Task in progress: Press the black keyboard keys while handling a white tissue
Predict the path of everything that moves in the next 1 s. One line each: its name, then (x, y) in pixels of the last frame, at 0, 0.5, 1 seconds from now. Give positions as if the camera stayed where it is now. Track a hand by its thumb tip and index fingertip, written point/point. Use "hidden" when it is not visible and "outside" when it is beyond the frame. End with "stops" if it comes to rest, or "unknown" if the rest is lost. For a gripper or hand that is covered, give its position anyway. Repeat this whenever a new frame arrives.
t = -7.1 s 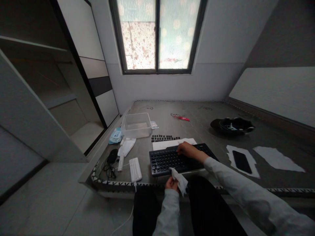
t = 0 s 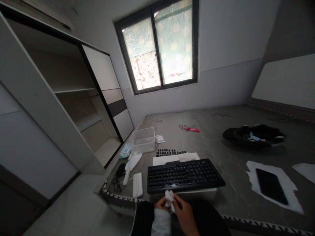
crumpled white tissue: (170, 200) (171, 203) (173, 206)
left hand: (172, 205)/(168, 197) (172, 197)/(171, 197) (173, 201)/(170, 202)
right hand: (173, 198)/(170, 193) (175, 199)/(170, 197) (174, 202)/(172, 200)

